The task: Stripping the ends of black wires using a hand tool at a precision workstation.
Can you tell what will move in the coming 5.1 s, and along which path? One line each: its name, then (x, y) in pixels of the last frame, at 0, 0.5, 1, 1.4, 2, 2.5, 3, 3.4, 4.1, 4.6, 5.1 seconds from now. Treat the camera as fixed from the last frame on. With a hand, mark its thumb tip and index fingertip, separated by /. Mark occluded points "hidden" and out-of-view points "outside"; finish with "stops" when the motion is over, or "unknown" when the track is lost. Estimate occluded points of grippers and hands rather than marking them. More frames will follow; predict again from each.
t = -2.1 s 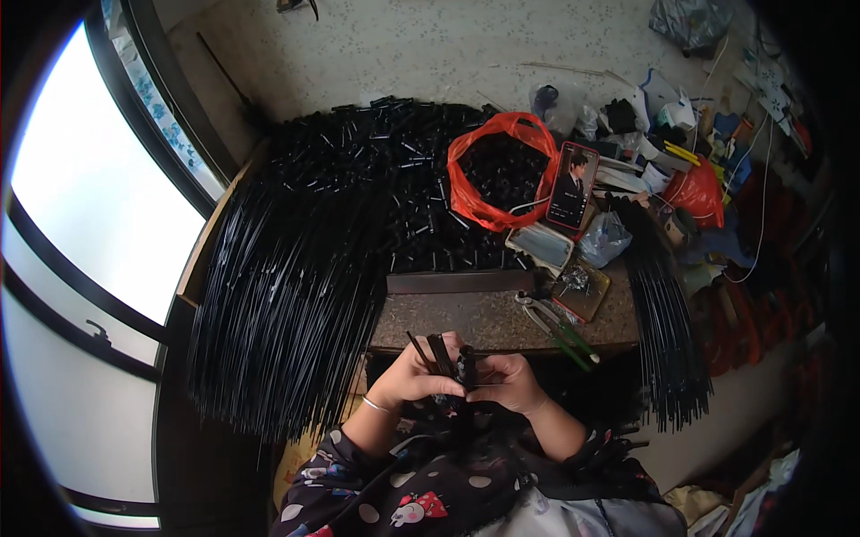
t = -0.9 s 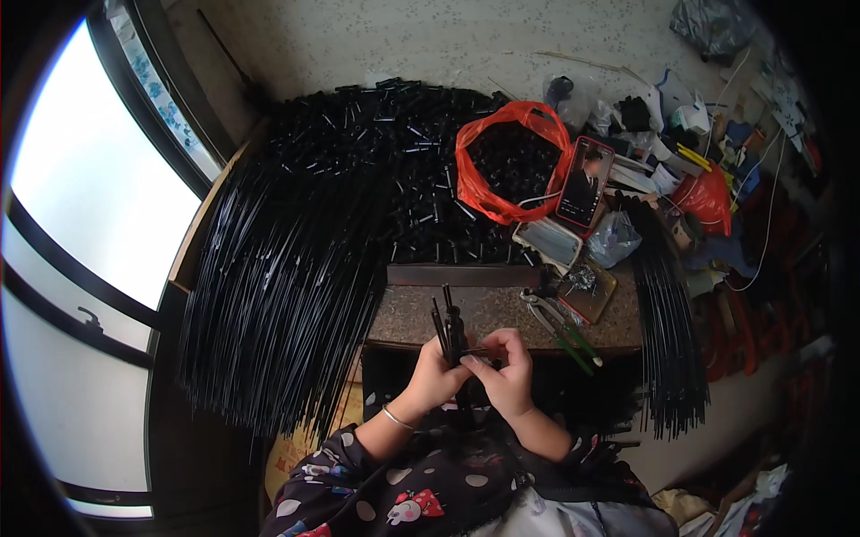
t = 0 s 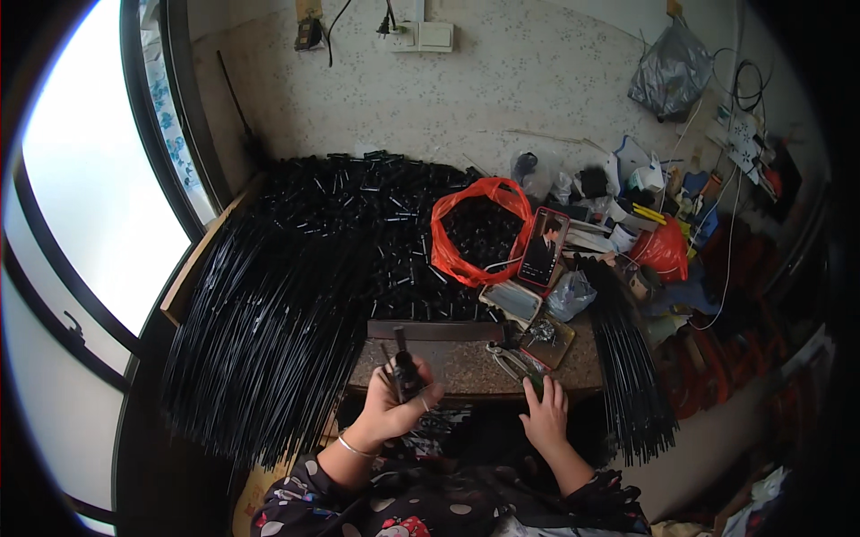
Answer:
bundle of black ribs with plastic hub: (404, 373) (386, 347) (408, 354) (396, 351) (401, 349) (389, 348) (380, 349) (373, 342) (397, 382) (344, 369) (374, 350)
green-handled metal pincers: (519, 369) (482, 400) (461, 430) (453, 426) (454, 412) (451, 418) (452, 408) (465, 383) (511, 323) (453, 355) (472, 385)
left hand: (443, 392)/(427, 380) (441, 404)/(402, 310) (449, 422)/(430, 332) (428, 415)/(412, 335) (440, 414)/(418, 337) (430, 394)/(413, 352) (437, 383)/(414, 349) (413, 370)/(398, 346) (437, 407)/(422, 384) (400, 390)/(375, 376) (397, 383)/(397, 364)
right hand: (531, 405)/(532, 382) (509, 442)/(519, 433) (492, 456)/(479, 466) (470, 475)/(461, 469) (464, 448)/(459, 423) (463, 455)/(436, 432) (442, 435)/(448, 426) (467, 422)/(471, 416) (441, 392)/(453, 367) (461, 400)/(463, 386) (521, 405)/(514, 395)

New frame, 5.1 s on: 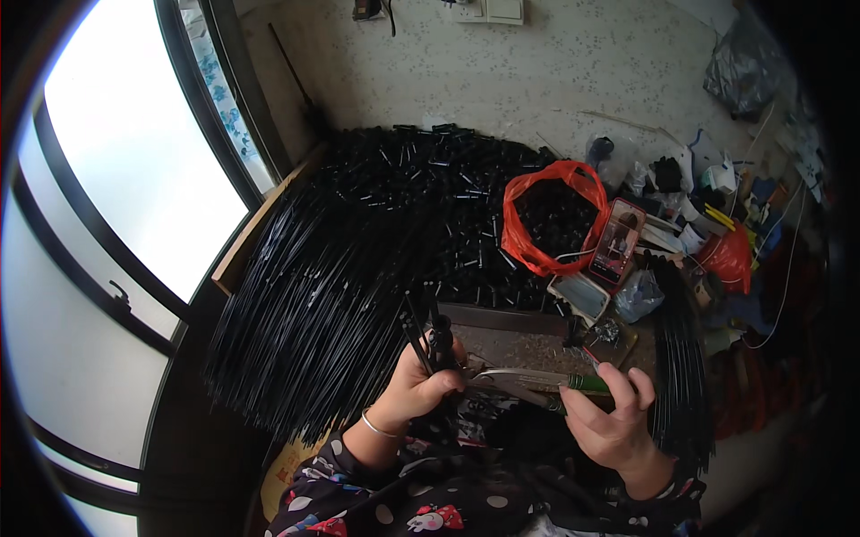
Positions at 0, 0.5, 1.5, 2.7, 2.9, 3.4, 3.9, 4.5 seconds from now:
bundle of black ribs with plastic hub: (435, 342) (430, 337) (431, 359) (417, 345) (414, 349) (434, 356) (425, 356) (447, 355)
green-handled metal pincers: (532, 387) (500, 422) (536, 331) (520, 388) (513, 389) (503, 431) (497, 427) (509, 408)
left hand: (456, 383)/(458, 358) (436, 380)/(450, 348) (469, 384)/(449, 363) (432, 360)/(441, 360) (433, 365)/(442, 358) (448, 380)/(453, 362) (452, 382)/(453, 353) (491, 425)/(468, 344)
right hand: (578, 414)/(574, 404) (542, 468)/(522, 462) (532, 386)/(541, 380) (560, 425)/(564, 412) (561, 422)/(557, 409) (544, 459)/(526, 464) (522, 457)/(511, 434) (518, 449)/(519, 419)

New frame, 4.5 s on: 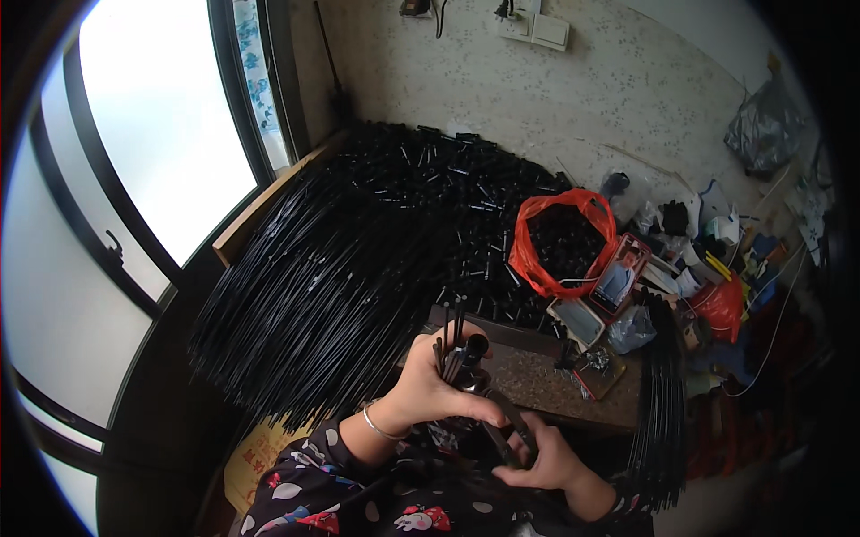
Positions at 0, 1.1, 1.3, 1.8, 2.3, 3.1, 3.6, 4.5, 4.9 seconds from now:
bundle of black ribs with plastic hub: (461, 358) (474, 350) (475, 356) (484, 343) (484, 352) (475, 386) (541, 397) (529, 395) (526, 404)
green-handled metal pincers: (503, 419) (509, 426) (510, 433) (503, 415) (578, 360) (623, 335) (641, 358) (633, 386) (626, 400)
left hand: (497, 431)/(480, 350) (502, 425)/(495, 350) (515, 415)/(499, 355) (530, 381)/(513, 350) (526, 384)/(514, 352) (510, 417)/(504, 392) (567, 429)/(564, 368) (559, 433)/(545, 388) (556, 444)/(543, 389)
right hand: (506, 460)/(511, 431) (512, 452)/(513, 429) (512, 462)/(495, 431) (494, 449)/(492, 451) (593, 374)/(596, 365) (608, 355)/(617, 350) (585, 385)/(593, 380) (543, 413)/(558, 402) (533, 422)/(553, 409)

